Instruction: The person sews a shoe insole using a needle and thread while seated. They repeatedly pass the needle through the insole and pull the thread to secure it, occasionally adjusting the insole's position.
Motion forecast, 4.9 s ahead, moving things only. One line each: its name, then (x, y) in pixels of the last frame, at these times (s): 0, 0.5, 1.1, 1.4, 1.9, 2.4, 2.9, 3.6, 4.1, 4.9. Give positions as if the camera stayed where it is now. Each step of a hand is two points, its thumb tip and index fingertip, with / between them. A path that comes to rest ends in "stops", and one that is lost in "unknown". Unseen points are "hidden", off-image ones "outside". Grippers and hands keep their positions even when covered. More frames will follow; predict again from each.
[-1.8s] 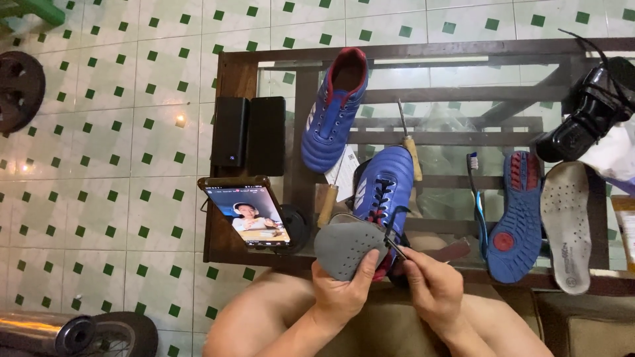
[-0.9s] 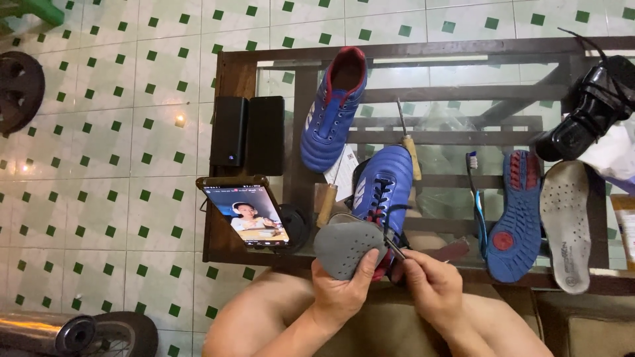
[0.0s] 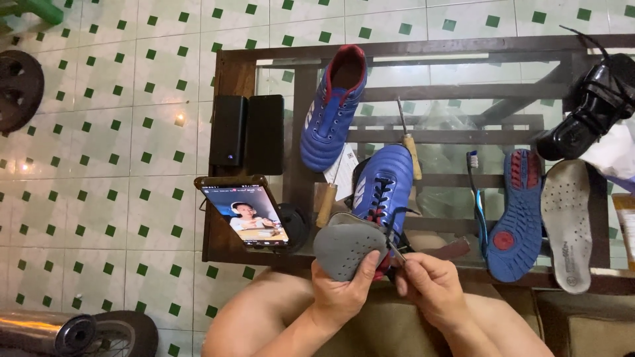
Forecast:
black lace thread: (394, 224) (395, 226) (404, 230) (397, 224) (397, 224) (397, 226) (398, 230) (398, 237) (399, 240) (408, 235)
right hand: (408, 263)/(395, 260) (409, 265)/(398, 262) (406, 263)/(410, 251) (408, 262)/(395, 263) (409, 264)/(396, 260) (409, 261)/(397, 258) (407, 263)/(399, 258) (406, 263)/(405, 260) (407, 266)/(400, 255) (411, 263)/(417, 249)

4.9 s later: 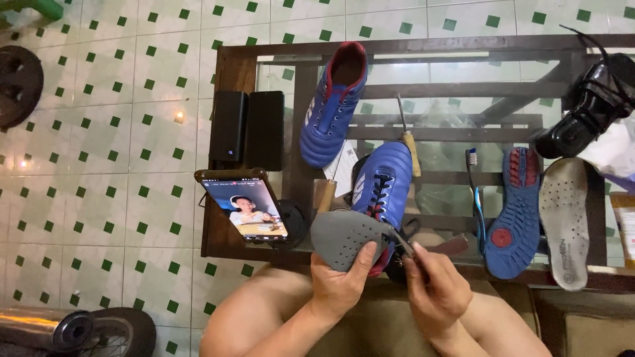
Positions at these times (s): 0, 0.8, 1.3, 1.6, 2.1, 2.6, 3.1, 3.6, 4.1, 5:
thin metal tweezers: (405, 245) (390, 244) stops
right hand: (408, 259)/(415, 245) (408, 260)/(406, 257) (408, 254)/(405, 252) stops

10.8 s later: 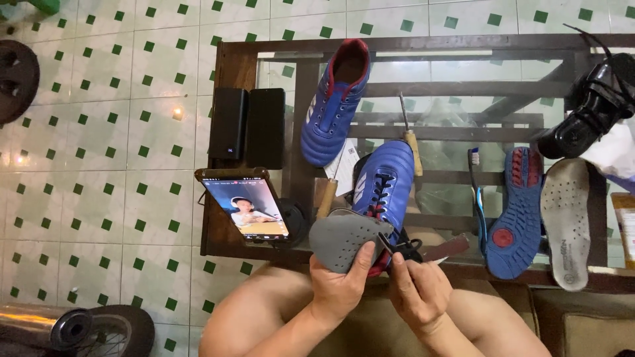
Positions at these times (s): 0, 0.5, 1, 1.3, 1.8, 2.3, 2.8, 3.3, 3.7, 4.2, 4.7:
black lace thread: (406, 246) (399, 237) (409, 239) (405, 243) (406, 242) (408, 243) (407, 239) (402, 241) (408, 243) (398, 235) (404, 243)
right hand: (398, 261)/(398, 257) (400, 264)/(402, 243) (399, 262)/(399, 250) stops

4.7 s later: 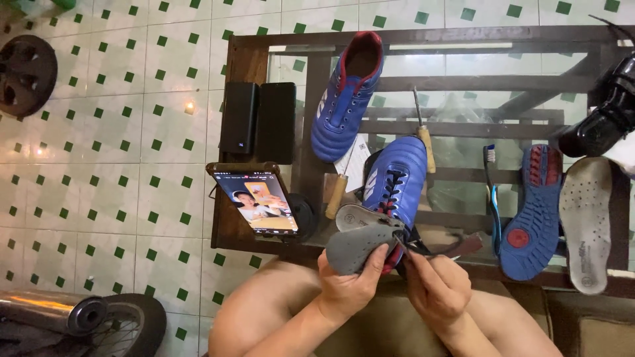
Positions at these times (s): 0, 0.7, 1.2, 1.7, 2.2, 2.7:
gray perforated insole with black stitching: (359, 243) (352, 236) (348, 238) (396, 269) (416, 258) (418, 246)
thin metal tweezers: (403, 245) (401, 249) (400, 255) (443, 254) (447, 239) (450, 217)
black lace thread: (414, 241) (417, 238) (406, 233) (399, 244) (408, 231) (407, 220)
left hand: (384, 248)/(378, 238) (382, 239)/(369, 231) (369, 240)/(360, 232) (404, 307)/(413, 297) (394, 301)/(408, 296) (400, 282)/(367, 253)
right hand: (410, 261)/(411, 252) (409, 268)/(408, 250) (423, 266)/(409, 255) (436, 268)/(416, 265) (438, 267)/(424, 254) (433, 244)/(425, 240)

